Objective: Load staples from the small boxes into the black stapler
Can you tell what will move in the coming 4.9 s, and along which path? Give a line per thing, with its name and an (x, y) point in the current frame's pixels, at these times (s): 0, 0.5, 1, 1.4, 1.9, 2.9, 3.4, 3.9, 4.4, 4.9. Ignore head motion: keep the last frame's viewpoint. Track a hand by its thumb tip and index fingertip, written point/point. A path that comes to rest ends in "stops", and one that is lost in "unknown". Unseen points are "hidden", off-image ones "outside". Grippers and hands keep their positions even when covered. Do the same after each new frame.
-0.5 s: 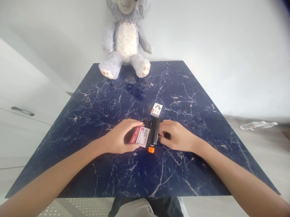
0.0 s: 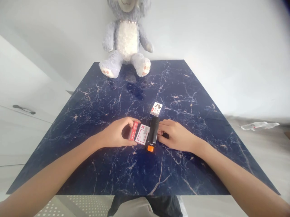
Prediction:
red and white staple box: (134, 131) (139, 135) (141, 137) (140, 134) (141, 134) (142, 138) (145, 140) stops
small white box with black picture: (156, 109) (156, 109) (156, 109) (156, 109) (156, 109) (156, 109) (154, 107) (137, 120) (140, 123) (141, 122)
left hand: (135, 146)/(132, 129) (139, 146)/(147, 126) (140, 148)/(148, 125) (141, 146)/(148, 123) (141, 147)/(146, 121) (139, 150)/(147, 124) (144, 150)/(147, 124) (134, 129)/(134, 110) (141, 147)/(140, 115) (140, 159)/(145, 121)
right hand: (159, 135)/(164, 138) (159, 135)/(160, 137) (159, 134)/(160, 137) (158, 135)/(160, 138) (159, 135)/(160, 137) (159, 135)/(157, 136) (154, 111)/(155, 104) (141, 114)/(140, 114) (163, 119)/(163, 124) (160, 130)/(164, 139)

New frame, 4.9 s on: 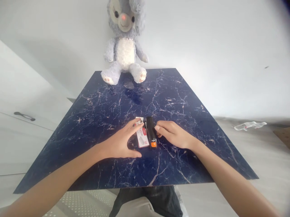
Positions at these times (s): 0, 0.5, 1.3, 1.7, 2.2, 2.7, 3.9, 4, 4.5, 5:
black stapler with orange button: (151, 131) (151, 131) (154, 130) (194, 100) (198, 100) stops
red and white staple box: (143, 137) (142, 137) (146, 135) (186, 104) (191, 102) stops
small white box with black picture: (140, 122) (141, 122) (145, 121) (182, 97) stops
left hand: (140, 154)/(143, 120) (140, 142)/(139, 118) (147, 147)/(145, 120) (187, 116)/(180, 95) (155, 117)/(158, 110) (145, 119)/(149, 117) stops
right hand: (156, 126)/(160, 135) (154, 129)/(160, 136) (155, 135)/(160, 132) (193, 103)/(194, 102) (170, 117)/(171, 117) (148, 124)/(150, 127) (152, 117)/(149, 117) stops

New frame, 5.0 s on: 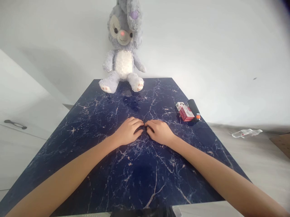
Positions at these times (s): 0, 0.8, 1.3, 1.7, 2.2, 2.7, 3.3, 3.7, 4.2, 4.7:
black stapler with orange button: (194, 110) (194, 110) (192, 104) (190, 108) (135, 113) (94, 117) (96, 115) stops
red and white staple box: (188, 112) (188, 112) (186, 111) (184, 111) (127, 115) (87, 118) (84, 116) (74, 113) (81, 112) (80, 114)
red and white staple box: (188, 119) (188, 119) (186, 119) (184, 118) (127, 123) (114, 124) (97, 125) (86, 126) stops
small white box with black picture: (180, 105) (180, 105) (180, 105) (179, 105) (127, 107) (94, 110) stops
small strip of staples: hidden hidden hidden hidden hidden hidden (110, 106) (112, 103) (115, 100) (117, 99)
left hand: (142, 130)/(146, 126) (142, 130)/(146, 127) (137, 127)/(141, 127) (97, 122)/(102, 122) (96, 119)/(100, 117) (89, 118)/(84, 110) (87, 121)/(88, 116) (77, 117)/(74, 110) (75, 113)/(78, 109) (77, 115)/(76, 114)
right hand: (149, 127)/(146, 127) (149, 127)/(146, 128) (189, 103)/(190, 96) (190, 106)/(189, 111) (133, 108)/(136, 113) (99, 107)/(102, 106) (114, 104)/(109, 104) (115, 107)/(111, 108) (117, 98)/(117, 98) (118, 99)/(117, 98)

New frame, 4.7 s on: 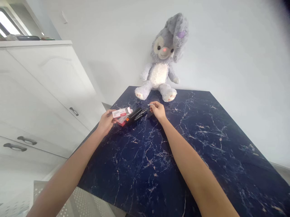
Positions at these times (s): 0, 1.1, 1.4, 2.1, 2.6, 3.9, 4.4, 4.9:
red and white staple box: (120, 113) (124, 114) (124, 112) (125, 112) (125, 111) (118, 114) (125, 118) (127, 120)
small strip of staples: (149, 105) (135, 106) (132, 104) (133, 104) hidden hidden hidden hidden
left hand: (118, 114)/(116, 112) (121, 115)/(120, 114) (121, 115)/(120, 113) (122, 116)/(121, 113) (122, 117)/(122, 111) (121, 119)/(119, 111) (127, 123)/(126, 115) (129, 124)/(127, 118)
right hand: (151, 106)/(149, 105) (129, 109)/(132, 108) (130, 104)/(133, 104) (132, 104)/(133, 105) (130, 109)/(128, 106) (141, 108)/(147, 103) (143, 108)/(143, 106) (142, 108)/(140, 110)

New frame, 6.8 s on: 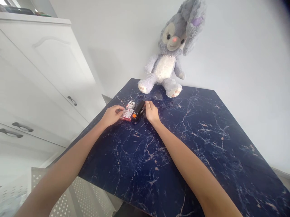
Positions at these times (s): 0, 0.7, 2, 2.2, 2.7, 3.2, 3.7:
white staple box with red border: (128, 114) (128, 114) (126, 115) (125, 114) (120, 115) (114, 115) (114, 115)
left hand: (122, 111)/(124, 110) (131, 121)/(133, 111) (130, 121)/(131, 109) (130, 117)/(129, 109) (125, 110)/(125, 106) (155, 143)/(160, 138) (152, 141)/(159, 135)
right hand: (148, 101)/(144, 104) (147, 101)/(143, 105) (168, 122)/(161, 122) (179, 131)/(171, 131) (172, 136)/(168, 133) (164, 142)/(161, 133) (174, 145)/(168, 135)

